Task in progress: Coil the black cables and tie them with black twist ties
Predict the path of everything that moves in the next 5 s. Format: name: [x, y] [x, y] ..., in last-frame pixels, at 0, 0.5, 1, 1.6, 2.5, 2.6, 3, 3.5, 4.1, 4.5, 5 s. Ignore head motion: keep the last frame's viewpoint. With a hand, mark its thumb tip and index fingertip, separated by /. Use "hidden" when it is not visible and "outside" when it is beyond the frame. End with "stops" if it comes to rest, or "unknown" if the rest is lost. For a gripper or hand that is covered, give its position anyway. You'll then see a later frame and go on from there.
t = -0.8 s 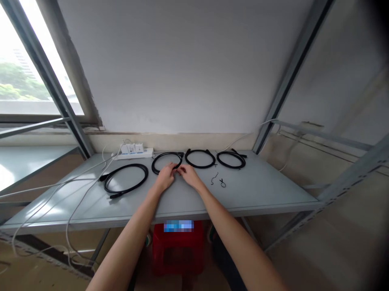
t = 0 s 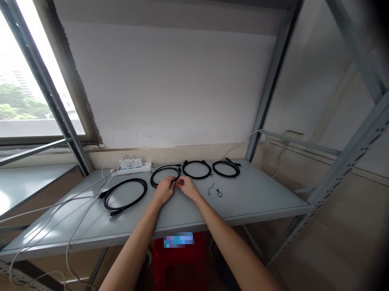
right hand: [176, 186]/[176, 186] [176, 184]/[176, 186] [177, 182]/[177, 187] [178, 180]/[178, 187] [177, 183]/[172, 184] [177, 182]/[172, 182] [174, 177]/[174, 183] [171, 179]/[174, 185] [169, 185]/[174, 186] [177, 185]/[178, 186] [174, 181]/[174, 185]

